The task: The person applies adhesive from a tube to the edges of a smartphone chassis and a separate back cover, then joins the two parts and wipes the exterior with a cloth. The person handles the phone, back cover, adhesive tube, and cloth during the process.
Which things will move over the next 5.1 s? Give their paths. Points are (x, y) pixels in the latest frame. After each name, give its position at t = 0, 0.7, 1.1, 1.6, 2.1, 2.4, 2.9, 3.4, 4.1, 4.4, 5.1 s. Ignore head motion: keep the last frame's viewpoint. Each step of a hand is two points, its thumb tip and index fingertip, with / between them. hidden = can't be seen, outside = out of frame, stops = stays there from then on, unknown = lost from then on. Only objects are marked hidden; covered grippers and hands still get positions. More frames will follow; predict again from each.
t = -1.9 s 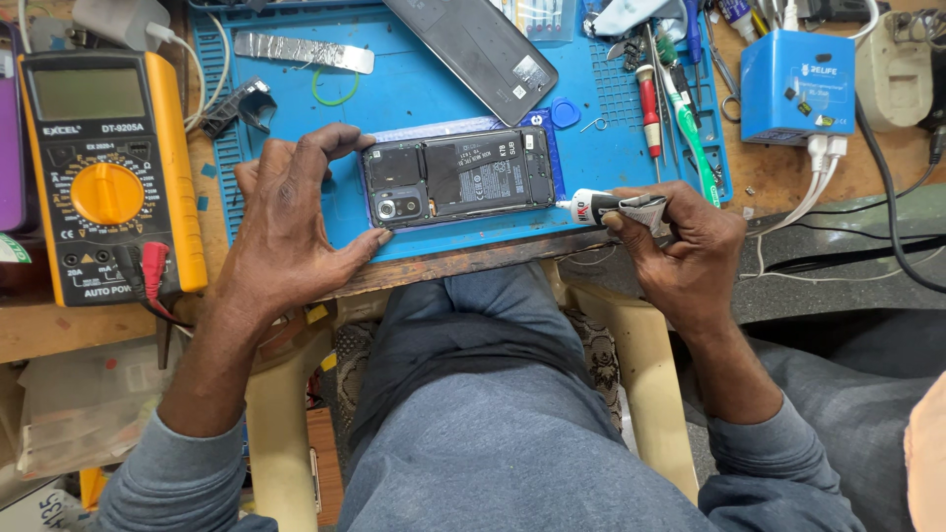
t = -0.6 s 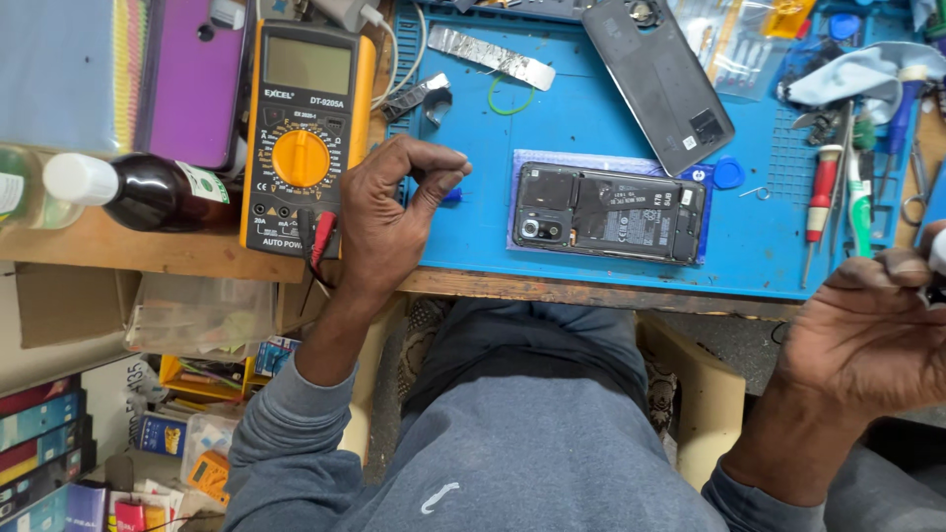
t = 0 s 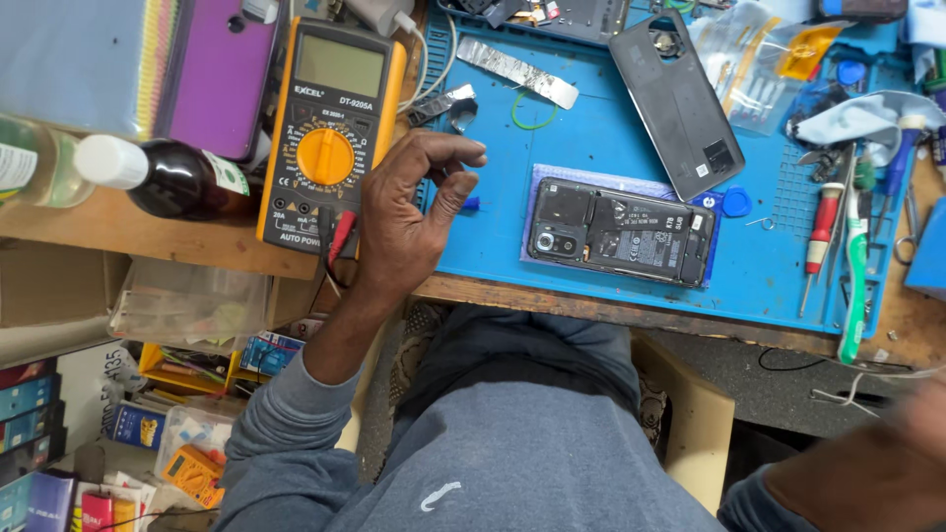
white and black adhesive tube: (825, 286) (700, 265) (595, 245) (588, 245) (587, 247) (585, 248) (587, 250) (587, 258) (586, 268) (633, 281) (789, 255)
left hand: (481, 174)/(477, 150) (502, 217)/(503, 175) (494, 200)/(496, 189) (487, 186)/(496, 176) (487, 183)/(496, 171) (486, 182)/(494, 167) (489, 181)/(495, 166) (487, 180)/(493, 165) (485, 179)/(494, 164) (491, 179)/(495, 163) (468, 202)/(476, 178)
right hand: outside (695, 277)/(729, 258) (588, 259)/(603, 230) (583, 260)/(593, 236) (584, 263)/(592, 239) (584, 263)/(591, 239) (585, 265)/(595, 242) (587, 272)/(594, 250) (584, 280)/(592, 260) (634, 288)/(649, 268) (822, 290)/(793, 250)

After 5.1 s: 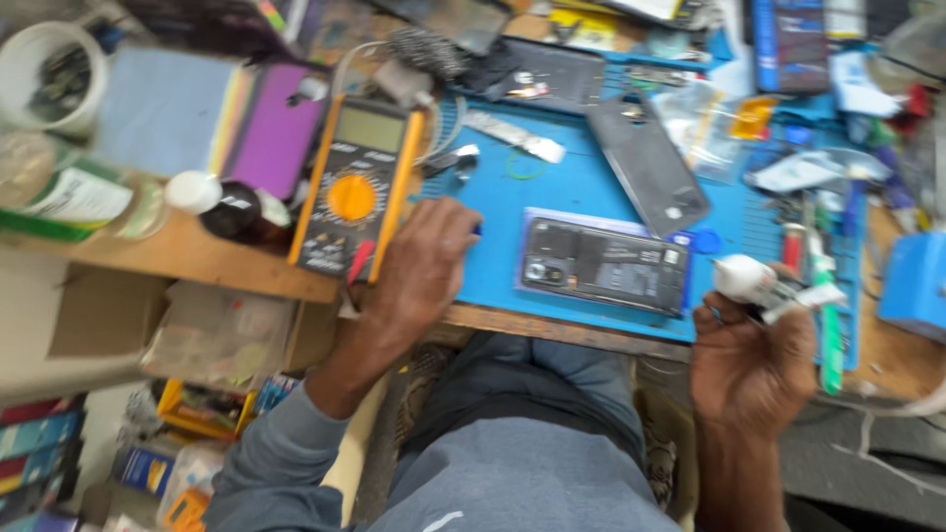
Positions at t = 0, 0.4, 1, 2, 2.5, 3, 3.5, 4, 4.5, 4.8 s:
white and black adhesive tube: (766, 288) (872, 310) (929, 365) (909, 298) (874, 238) (672, 383) (616, 385) (650, 328) (663, 308) (679, 301)
crumpled white cloth: hidden hidden hidden outside (919, 191) (608, 360) (535, 374) (437, 281) (448, 199) (450, 219)
left hand: (472, 240)/(479, 219) (475, 222)/(492, 203) (747, 46)/(760, 50) outside (833, 184)/(859, 172) (595, 345)/(590, 343) (532, 359)/(526, 368) (429, 258)/(441, 274) (436, 245)/(448, 214) (440, 193)/(451, 181)
right hand: (798, 319)/(770, 285) (901, 344)/(898, 293) (945, 399)/(943, 367) (921, 328)/(927, 291) (873, 248)/(883, 220) (653, 389)/(686, 371) (584, 389)/(598, 351) (636, 333)/(639, 301) (644, 319)/(655, 283) (667, 315)/(676, 275)

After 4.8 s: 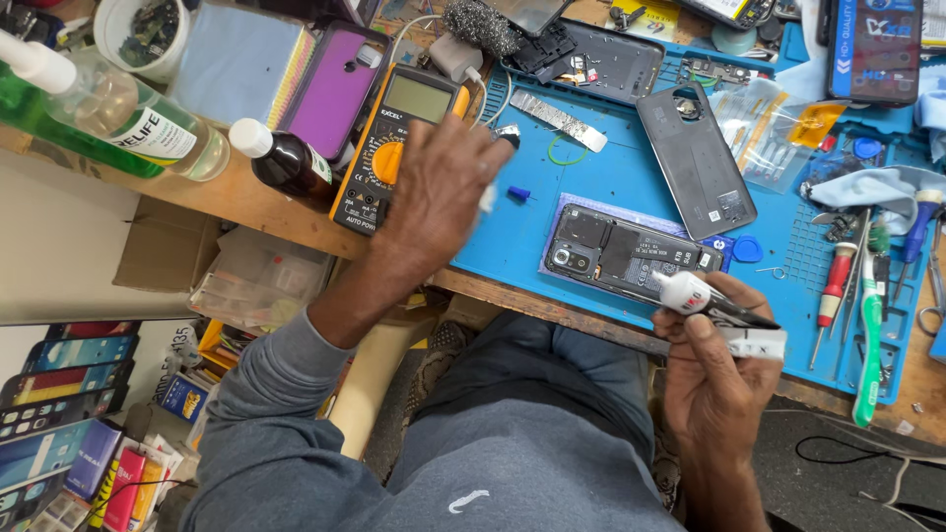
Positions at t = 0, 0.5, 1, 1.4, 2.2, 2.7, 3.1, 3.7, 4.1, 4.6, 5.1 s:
white and black adhesive tube: (712, 306) (710, 295) (725, 279) (720, 277) (718, 280) (718, 283) (704, 292) (761, 246) (573, 111) (551, 127) (551, 127)
small blue tube cap: (519, 194) (526, 193) (607, 237) (609, 237) (610, 240) (610, 242) (611, 264) (569, 202) (541, 160) (507, 110) (507, 110)
crumpled white cloth: (489, 195) (476, 185) (462, 174) stops
dark phone back cover: (698, 160) (698, 160) (698, 160) (698, 160) (698, 160) (698, 160) (698, 160) (698, 160) (698, 160) (683, 158) (656, 225)
left hand: (482, 170)/(495, 160) (520, 193)/(531, 185) (615, 245)/(626, 233) (618, 245)/(626, 233) (621, 250)/(629, 237) (623, 251)/(630, 238) (613, 264)/(624, 248) (555, 228)/(568, 165) (519, 225)/(528, 171) (527, 251)/(537, 203) (506, 235)/(535, 201)
right hand: (697, 318)/(713, 279) (690, 303)/(710, 268) (708, 282)/(714, 251) (701, 283)/(710, 253) (700, 286)/(708, 258) (701, 286)/(711, 257) (673, 296)/(705, 267) (709, 246)/(768, 196) (585, 136)/(616, 87) (691, 202)/(756, 149) (729, 246)/(717, 236)

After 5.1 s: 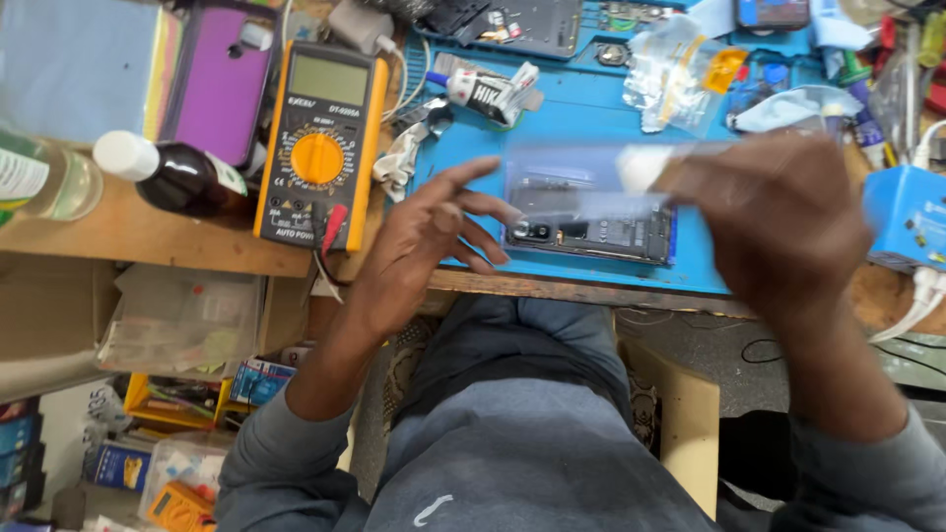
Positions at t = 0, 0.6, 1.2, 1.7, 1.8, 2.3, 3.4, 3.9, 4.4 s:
white and black adhesive tube: (488, 92) (488, 92) (488, 92) (502, 95) (511, 92) (616, 177) (841, 152) (764, 139) (743, 141)
small blue tube cap: (436, 78) (436, 78) (436, 78) hidden hidden hidden (461, 122) hidden hidden
dark phone back cover: (613, 177) (626, 175) (664, 102) (631, 98) (642, 97) (642, 97) (642, 97) (642, 97) (650, 101)
left hand: (473, 215)/(493, 173) (488, 185)/(486, 123) (410, 162)/(408, 112) (470, 122)/(489, 64) (480, 109)/(503, 68) (583, 211)/(586, 160) (478, 129)/(465, 122) (544, 75)/(557, 30) (585, 83)/(580, 46)
right hand: (689, 186)/(679, 179) (646, 250)/(645, 179) (697, 93)/(679, 70) (651, 85)/(650, 48) (652, 90)/(652, 50) (616, 190)/(631, 131) (831, 168)/(836, 151) (786, 153)/(785, 130) (762, 158)/(769, 142)

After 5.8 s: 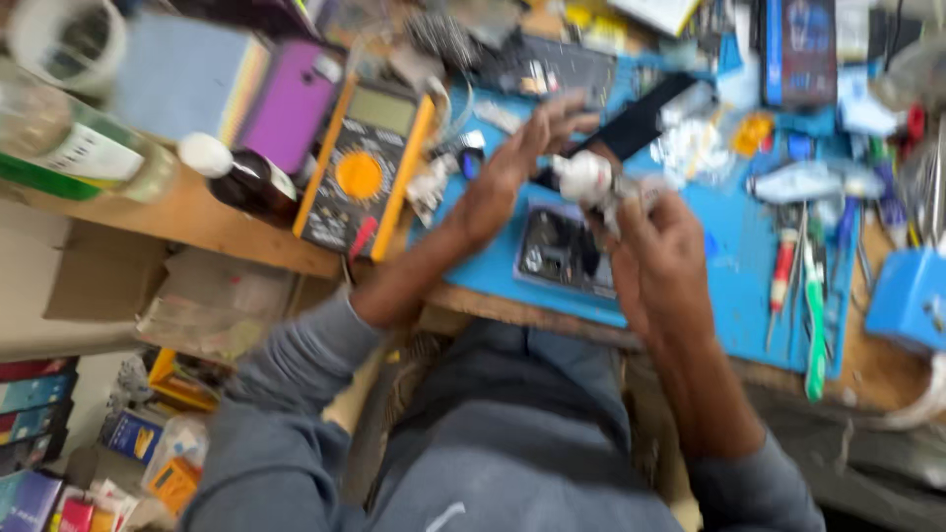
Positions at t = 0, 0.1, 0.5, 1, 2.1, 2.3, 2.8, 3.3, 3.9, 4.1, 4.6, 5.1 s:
white and black adhesive tube: (609, 183) (614, 166) (690, 144) (560, 214) (580, 188) (579, 189) (581, 193) (581, 193) (585, 192) (587, 190) stops
dark phone back cover: (628, 127) (632, 116) (601, 47) (500, 196) (523, 247) stops
left hand: (532, 128)/(574, 97) (567, 142)/(594, 103) (538, 121)/(544, 52) (415, 148)/(495, 108) (458, 198)/(543, 186) (458, 198)/(543, 186) (459, 198)/(540, 177) (458, 198)/(539, 176) (459, 205)/(541, 191) (459, 206)/(540, 192) (453, 203)/(533, 185) (451, 201)/(527, 171)
right hand: (635, 198)/(622, 189) (642, 173)/(624, 161) (695, 165)/(695, 121) (582, 221)/(573, 207) (574, 202)/(586, 169) (575, 203)/(586, 170) (574, 207)/(586, 173) (576, 207)/(589, 175) (576, 207)/(590, 174) (578, 206)/(591, 176) stops

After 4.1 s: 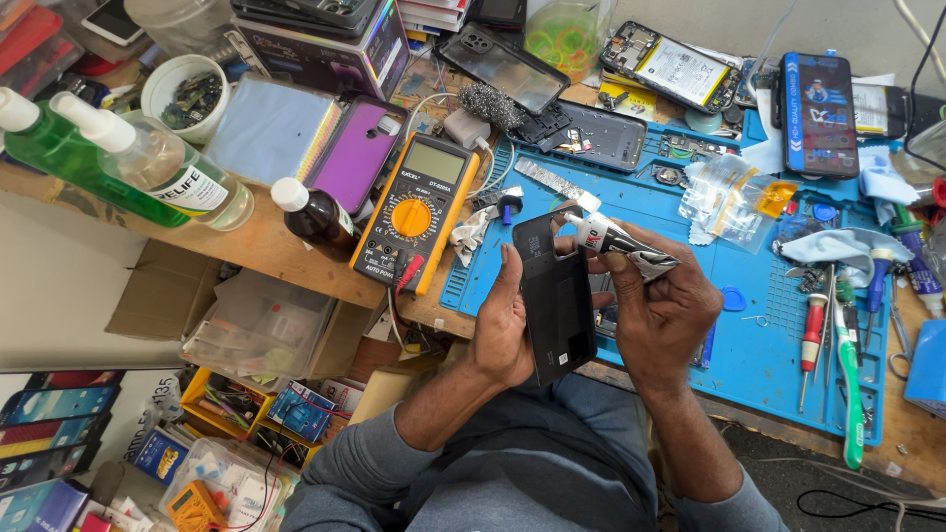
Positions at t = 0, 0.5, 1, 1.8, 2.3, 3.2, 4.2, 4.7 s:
white and black adhesive tube: (619, 242) (621, 239) (622, 237) (629, 238) (628, 242) (629, 252) (623, 264) (623, 268)
left hand: (499, 250)/(574, 242) (494, 247)/(569, 235) (493, 244)/(564, 223) (494, 242)/(561, 210) (492, 239)/(557, 206) (491, 240)/(562, 211) (490, 239)/(559, 207) (488, 236)/(558, 202)
right hand: (610, 256)/(624, 230) (613, 251)/(626, 225) (613, 250)/(627, 226) (622, 249)/(637, 224) (621, 253)/(634, 229) (620, 262)/(635, 239) (619, 273)/(633, 249) (618, 280)/(632, 255)

